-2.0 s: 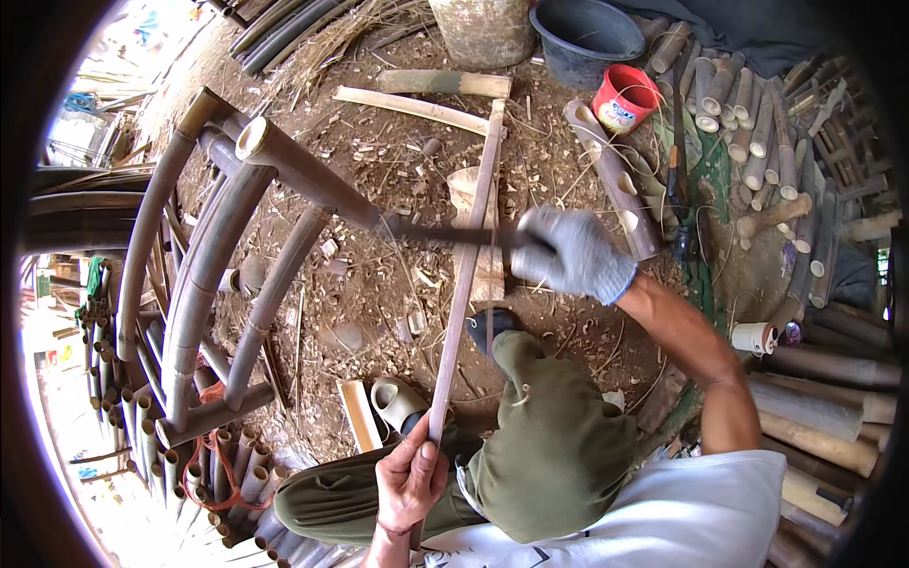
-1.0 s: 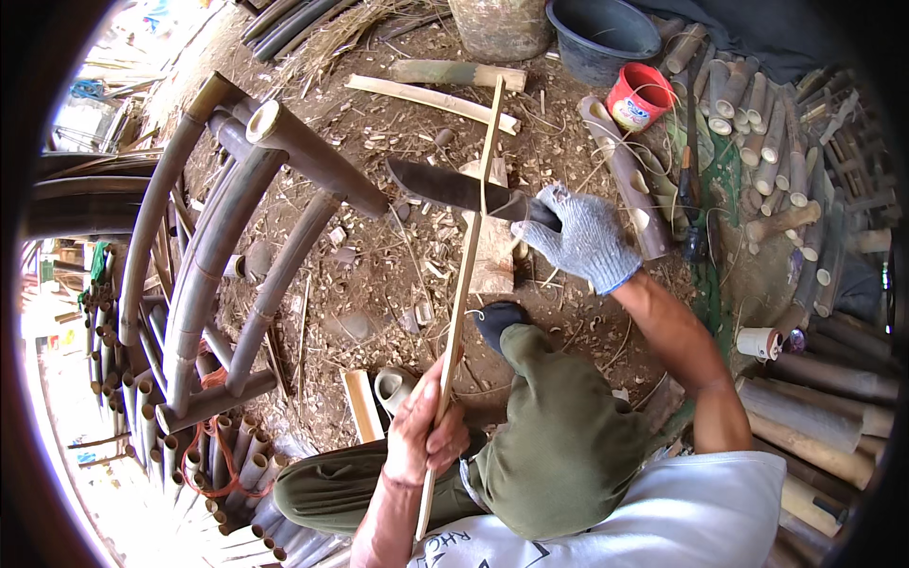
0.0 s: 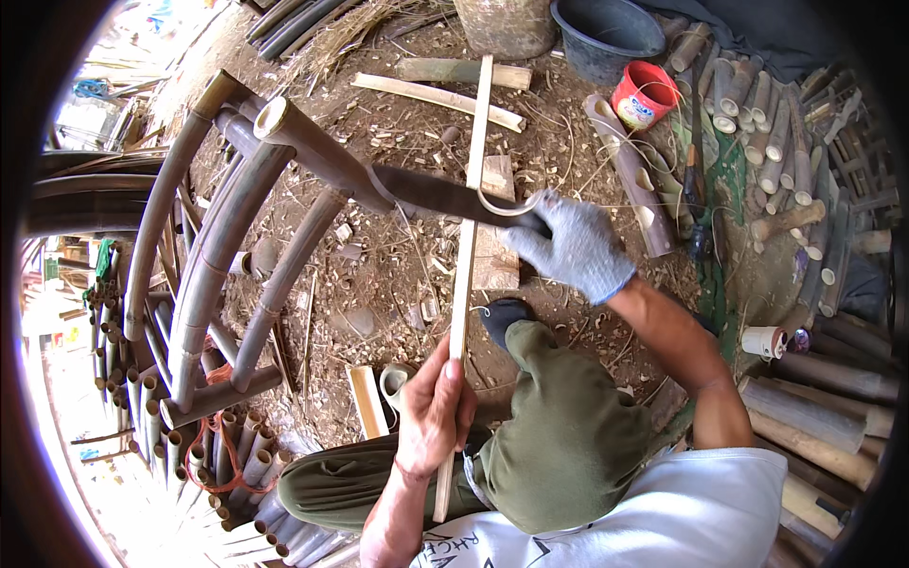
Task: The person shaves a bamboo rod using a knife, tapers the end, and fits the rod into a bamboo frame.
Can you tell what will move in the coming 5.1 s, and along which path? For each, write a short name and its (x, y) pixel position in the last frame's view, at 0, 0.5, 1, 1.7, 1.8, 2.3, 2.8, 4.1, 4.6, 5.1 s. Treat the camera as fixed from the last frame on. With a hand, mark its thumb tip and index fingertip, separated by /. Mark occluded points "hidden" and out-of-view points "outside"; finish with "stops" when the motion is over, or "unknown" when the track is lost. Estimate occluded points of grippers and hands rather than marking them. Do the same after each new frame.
machete with wooden handle: (462, 200) (623, 107) (520, 147) (396, 157) stops
long shaved bamboo slat: (462, 284) (473, 335) (186, 326) (172, 269) (169, 267) (210, 255) (211, 254) (188, 279) (180, 291) (183, 287)
left hand: (453, 361)/(460, 328) (441, 461)/(446, 432) (185, 421)/(190, 424) (151, 339)/(148, 337) (148, 338)/(145, 336) (173, 324)/(170, 320) (185, 311)/(184, 313) (178, 289)/(186, 314) (169, 299)/(182, 314) (174, 292)/(192, 317)
right hand: (509, 239)/(535, 223) (626, 125)/(617, 159) (530, 180)/(545, 179) (303, 77)/(315, 70) (294, 85)/(301, 93) (291, 102)/(293, 113) (291, 97)/(291, 109) (210, 233)/(206, 209) (202, 246)/(198, 219) (198, 240)/(196, 216)

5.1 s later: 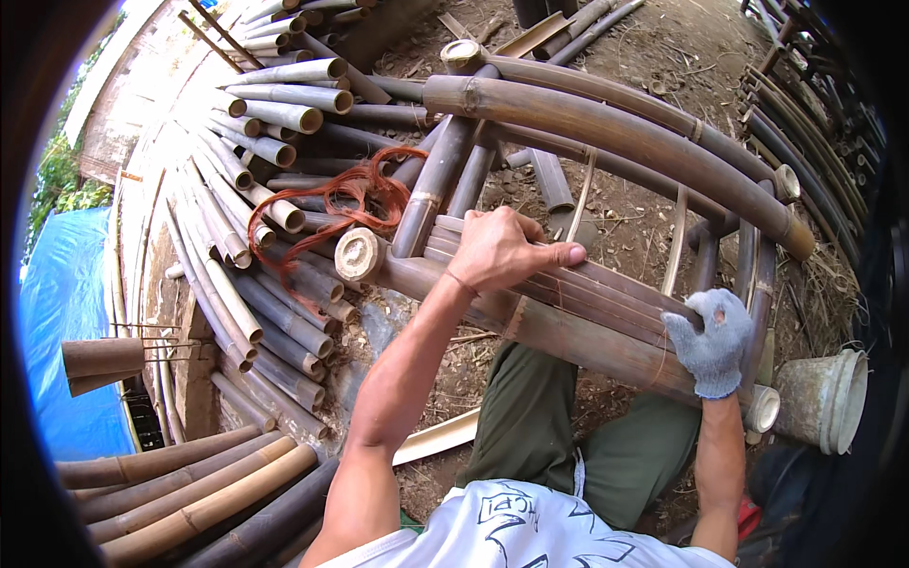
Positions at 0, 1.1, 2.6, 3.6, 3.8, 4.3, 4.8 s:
long shaved bamboo slat: (589, 270) (567, 265) (536, 249) (704, 349) stops
split bamboo strip with dark skin: (786, 361) (786, 361) (786, 361) (786, 361) (786, 361) (753, 387) (690, 365)
left hand: (581, 259)/(531, 259) (505, 226)/(483, 231) (638, 264)/(629, 242) (505, 217)/(501, 187) (499, 206)/(494, 177) (704, 447)/(710, 409) (798, 446)/(786, 430)
right hand: (665, 316)/(693, 305) (560, 247)/(571, 258) (669, 309)/(667, 302) (710, 509)/(713, 510) (702, 501)/(721, 502) (718, 435)/(720, 437) (625, 505)/(649, 495)

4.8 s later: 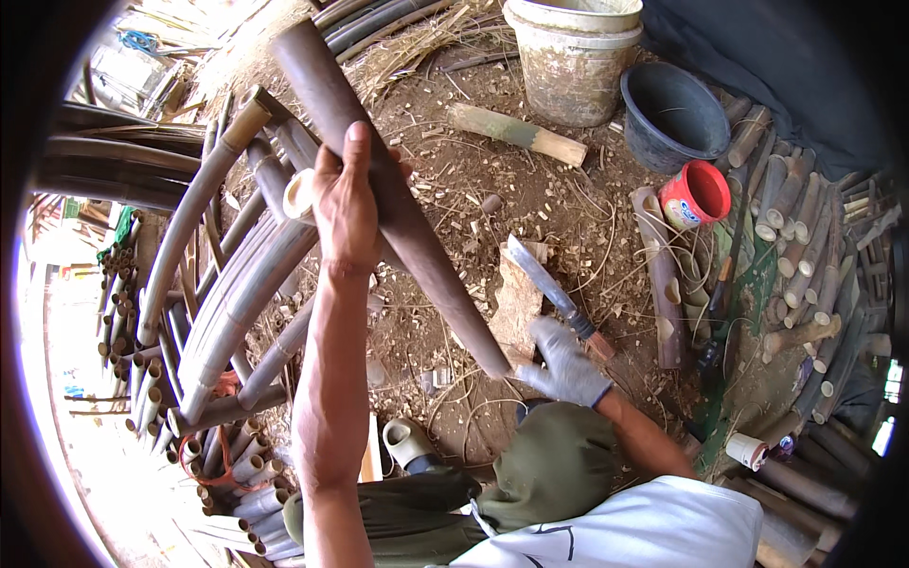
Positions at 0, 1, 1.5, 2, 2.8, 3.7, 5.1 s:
machete with wooden handle: (551, 291) (475, 443) (462, 447) (531, 427) (574, 267) (533, 328) (510, 417)
split bamboo strip with dark skin: (405, 227) (460, 280) (462, 288) (462, 280) (496, 212) (463, 232) (467, 238)
wider split bamboo strip: hidden hidden hidden hidden (553, 229) (566, 426) (664, 447)
left hand: (359, 125)/(370, 141) (453, 393)/(418, 373) (456, 404)/(423, 388) (768, 321)/(696, 151) (583, 179)/(572, 143) (524, 139)/(486, 128) (453, 327)/(428, 288)
right hand: (530, 368)/(543, 332) (534, 515)/(544, 464) (531, 521)/(542, 479) (540, 487)/(554, 457) (578, 323)/(599, 315) (544, 369)/(554, 356) (551, 493)/(564, 446)

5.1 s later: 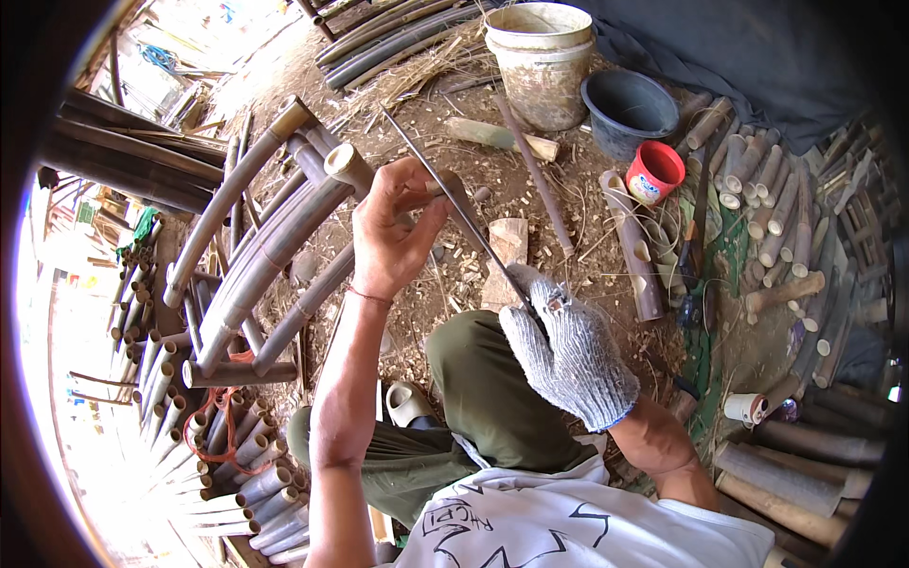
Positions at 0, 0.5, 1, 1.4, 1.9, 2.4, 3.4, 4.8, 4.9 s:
machete with wooden handle: (469, 224) (483, 203) (535, 192) (512, 206) (517, 197) (511, 235) (560, 262) (526, 263) (526, 263)
split bamboo strip with dark skin: (454, 196) (463, 197) (481, 179) (478, 180) (475, 172) (470, 183) (381, 229) (452, 338) (455, 331)
thin pale bamboo strip: hidden hidden hidden (491, 127) (490, 140) (490, 147) (400, 250) (418, 241) (418, 241)
left hand: (438, 203)/(423, 168) (417, 184)/(403, 145) (563, 82)/(522, 91) (495, 93)/(461, 72) (492, 81)/(479, 87) (491, 84)/(478, 88) (234, 223)/(269, 205) (291, 354)/(299, 354) (294, 352)/(300, 352)
right hand: (512, 313)/(518, 275) (524, 300)/(527, 274) (543, 236)/(559, 234) (522, 234)/(539, 255) (540, 240)/(559, 246) (527, 273)/(537, 278) (568, 305)/(574, 308) (556, 270)/(531, 281) (560, 266)/(536, 279)

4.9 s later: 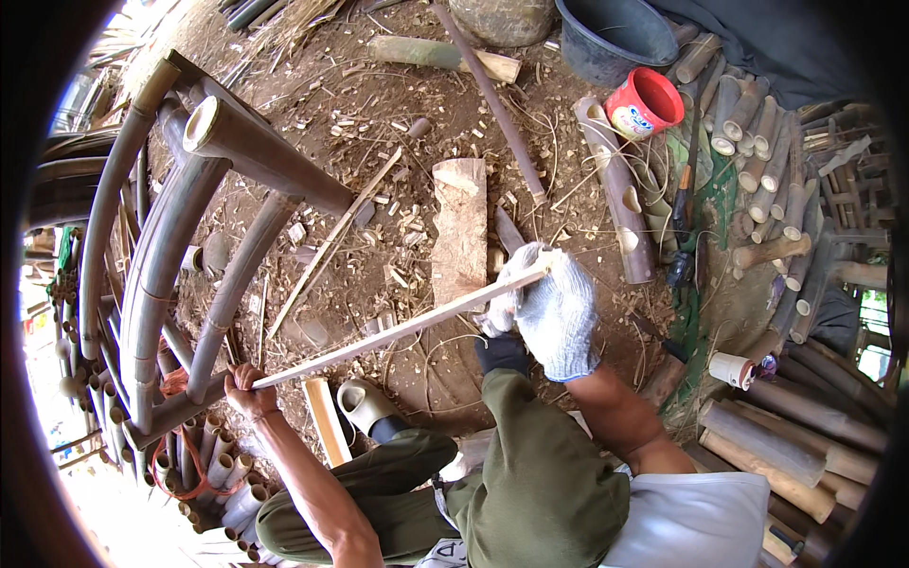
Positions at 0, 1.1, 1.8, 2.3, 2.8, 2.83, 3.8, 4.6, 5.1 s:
machete with wooden handle: (511, 237) (511, 237) (511, 237) (511, 237) (511, 237) (511, 237) (511, 237) (511, 237) (527, 260)
split bamboo strip with dark skin: (405, 328) (315, 271) (432, 233) (482, 259) (386, 253) (382, 238) (445, 287) (385, 307) (290, 300)
wider split bamboo strip: (494, 101) (508, 98) (519, 179) stops
thin pale bamboo strip: (334, 237) (334, 237) (327, 312) (355, 332) (332, 295) (322, 291) (324, 348) (358, 275) (358, 275)
left hand: (224, 370)/(229, 370) (325, 298)/(304, 284) (363, 319)/(366, 307) (382, 346)/(383, 332) (332, 310)/(341, 320) (325, 307)/(333, 314) (362, 346)/(347, 339) (415, 348)/(425, 329) (173, 341)/(232, 349)
right hand: (558, 248)/(521, 268) (543, 185)/(551, 178) (555, 221)/(545, 213) (557, 194)/(504, 226) (520, 204)/(516, 203) (524, 209)/(531, 202) (545, 206)/(507, 239) (569, 225)/(539, 242) (544, 317)/(565, 282)

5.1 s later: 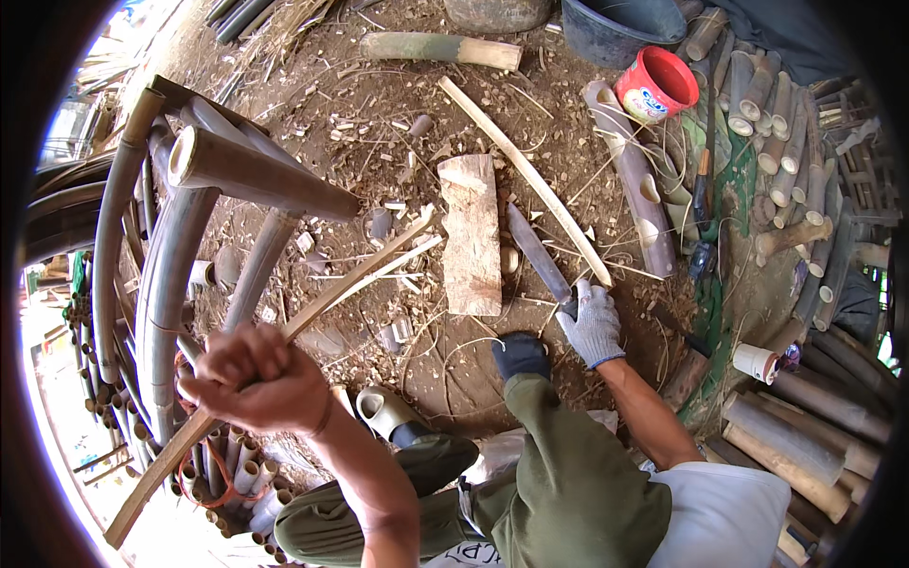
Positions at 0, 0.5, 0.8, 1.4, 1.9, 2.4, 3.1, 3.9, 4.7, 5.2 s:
machete with wooden handle: (543, 261) (522, 231) (494, 225) (471, 211) (467, 220) (481, 208) (495, 227) (491, 221) (621, 237) (646, 233)
split bamboo strip with dark skin: (291, 329) (346, 285) (371, 255) (388, 235) (388, 236) (388, 238) (393, 237) (360, 224) (507, 228) (496, 228)
left hand: (179, 381)/(238, 383) (241, 324)/(299, 322) (243, 297)/(315, 306) (268, 263)/(326, 297) (273, 253)/(330, 291) (270, 251)/(325, 292) (281, 250)/(332, 295) (322, 198)/(358, 198) (465, 222)/(456, 230) (550, 263)/(512, 239)
right hand: (564, 315)/(584, 278) (553, 290)/(559, 261) (528, 267)/(534, 254) (505, 252)/(513, 251) (499, 255)/(506, 253) (518, 246)/(521, 244) (520, 255)/(532, 261) (520, 255)/(533, 263) (611, 302)/(599, 291) (675, 257)/(636, 259)

